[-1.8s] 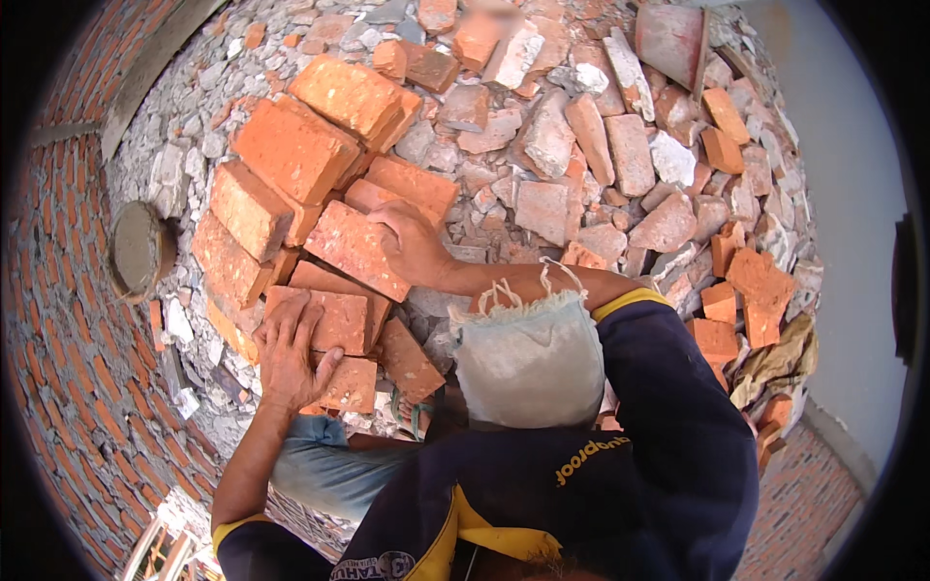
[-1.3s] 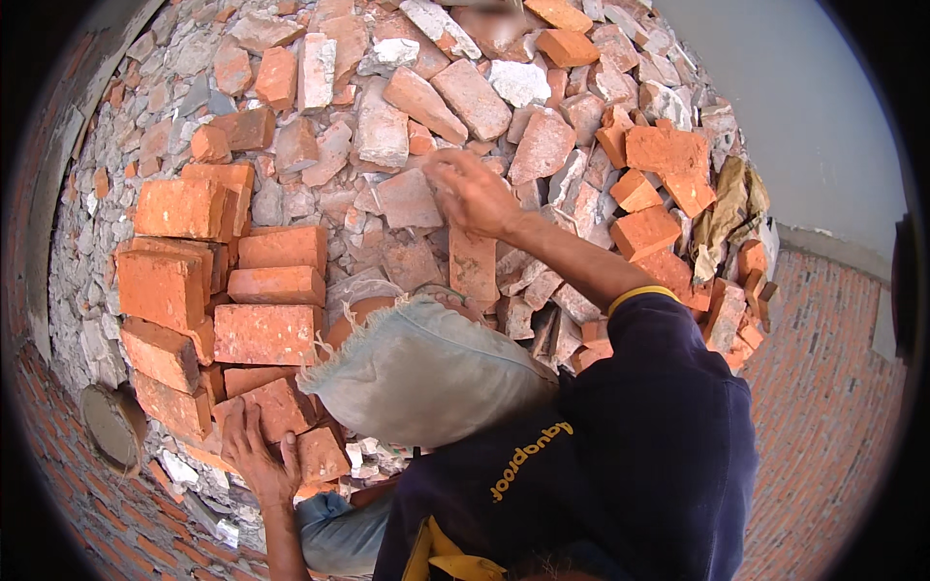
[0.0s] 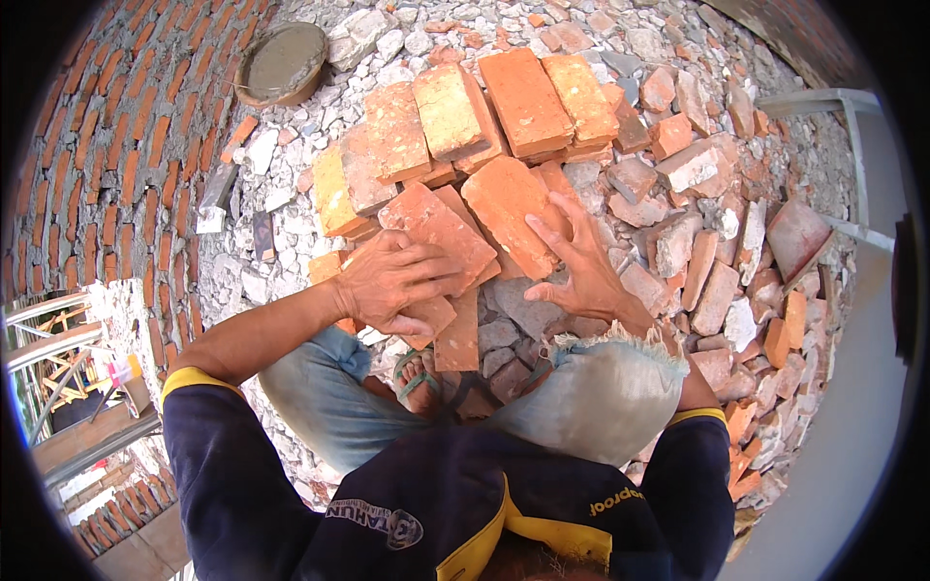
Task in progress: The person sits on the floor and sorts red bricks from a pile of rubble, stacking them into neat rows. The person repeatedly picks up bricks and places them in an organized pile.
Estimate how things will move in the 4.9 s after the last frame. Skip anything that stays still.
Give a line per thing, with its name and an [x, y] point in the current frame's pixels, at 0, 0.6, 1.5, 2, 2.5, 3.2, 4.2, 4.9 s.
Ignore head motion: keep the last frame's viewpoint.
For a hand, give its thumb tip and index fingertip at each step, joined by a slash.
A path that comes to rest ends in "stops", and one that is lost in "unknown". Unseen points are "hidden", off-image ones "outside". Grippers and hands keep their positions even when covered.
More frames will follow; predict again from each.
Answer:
smooth orange brick: [516, 215] [508, 214] [502, 207] [481, 216] [500, 219] [510, 218] stops
speckled light orange brick: [733, 479] [733, 479] [733, 479] [733, 479] [733, 479] [728, 465] [600, 188] [603, 200]
left hand: [428, 328]/[454, 279] [431, 336]/[479, 268] [457, 300]/[453, 230] [437, 294]/[422, 232] [475, 257]/[479, 182] [469, 252]/[474, 190] [466, 249]/[475, 195] [459, 250]/[475, 201]
right hand: [525, 291]/[531, 215] [505, 264]/[516, 224] [492, 250]/[502, 202] [468, 234]/[480, 212] [526, 240]/[532, 220] [702, 476]/[741, 478] [591, 213]/[602, 187] [721, 410]/[749, 417]

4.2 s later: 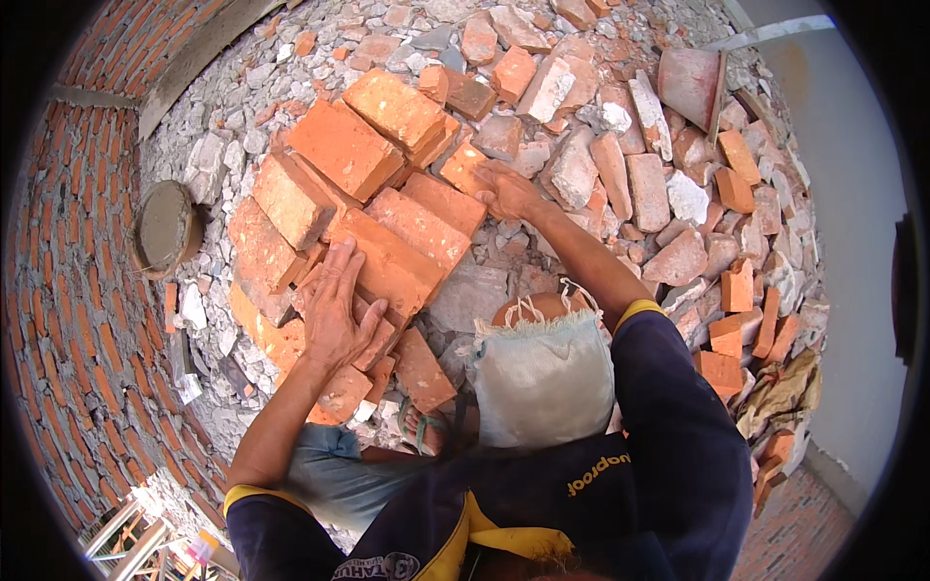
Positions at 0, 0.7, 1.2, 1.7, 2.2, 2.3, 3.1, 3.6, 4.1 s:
broken orange half brick: [738, 286] [737, 282] [596, 149] [464, 81] stops
mottled orange brick: [727, 336] [727, 336] [727, 336] [727, 336] [723, 330] [728, 329] [486, 169] [496, 183] [475, 176]
right hand: [479, 195]/[475, 164] [720, 284]/[751, 274] [591, 167]/[617, 146] [492, 148]/[498, 128] [706, 347]/[732, 318] [710, 342]/[739, 311] [507, 200]/[531, 153] [506, 224]/[515, 186] [506, 205]/[508, 173]

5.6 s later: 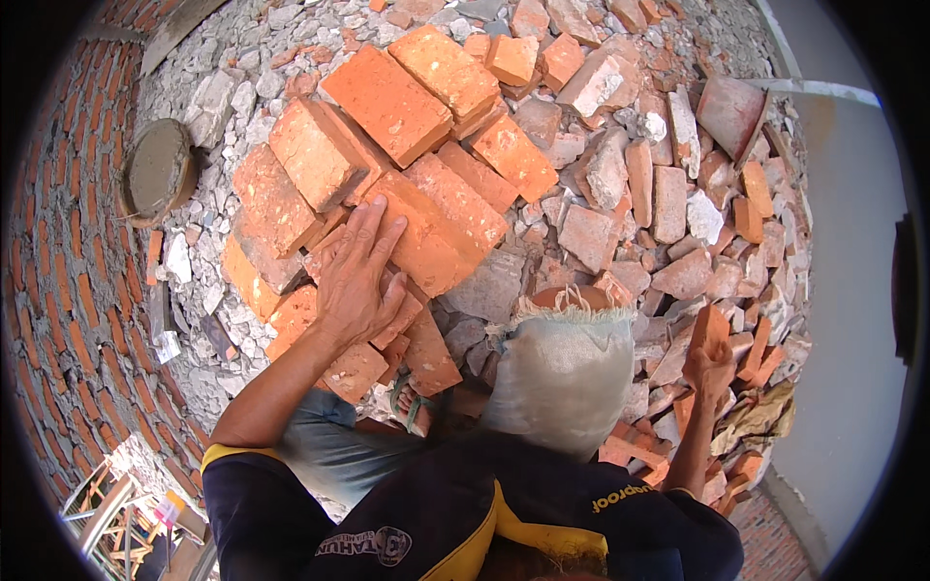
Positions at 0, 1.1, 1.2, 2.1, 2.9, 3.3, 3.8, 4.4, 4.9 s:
plain orange-red brick: [708, 340] [495, 155] [499, 157] [497, 170] hidden hidden hidden hidden hidden
pitted dark red brick: [702, 421] [702, 421] [702, 421] [687, 406] [475, 148] [490, 165] stops
broad orange brick: [756, 349] [756, 349] [756, 349] [756, 349] [756, 349] [756, 349] [756, 349] [765, 350] [521, 186]
left hand: [394, 280]/[400, 221] [388, 273]/[386, 218] [388, 272]/[385, 218] [387, 268]/[382, 222] [392, 268]/[383, 225] [391, 267]/[378, 220] [387, 274]/[371, 221] [388, 275]/[377, 235] [387, 269]/[375, 230]
right hand: [700, 348]/[722, 343] [496, 175]/[498, 163] [508, 171]/[508, 158] [667, 426]/[696, 390] [476, 193]/[498, 127] [613, 326]/[636, 300] [701, 370]/[724, 371] [771, 339]/[777, 346] [581, 211]/[585, 186]

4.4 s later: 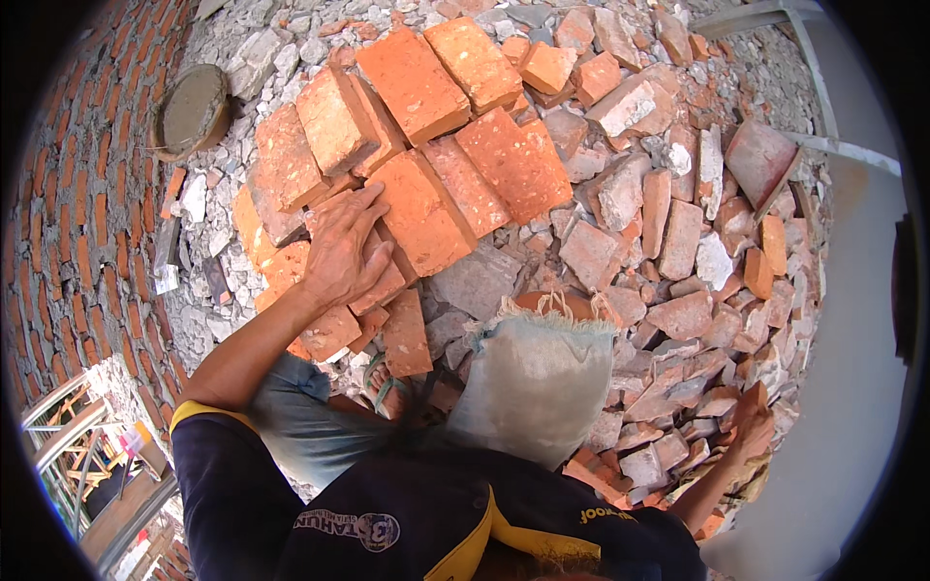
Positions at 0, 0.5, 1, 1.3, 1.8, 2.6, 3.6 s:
broad orange brick: [750, 408] [524, 185] [496, 173] [500, 161] [505, 167] [505, 167] hidden
long orange brick: [749, 427] [749, 427] [749, 427] [749, 427] [748, 427] [744, 384] [476, 183]
left hand: [381, 249]/[379, 209] [382, 243]/[378, 203] [384, 243]/[380, 202] [377, 242]/[371, 204] [364, 227]/[359, 186] [364, 239]/[356, 201] [403, 280]/[390, 202]
right hand: [758, 398]/[763, 407] [579, 221]/[590, 199] [496, 226]/[521, 175] [488, 213]/[526, 166] [734, 395]/[751, 398] [741, 398]/[746, 400] [482, 229]/[501, 179]

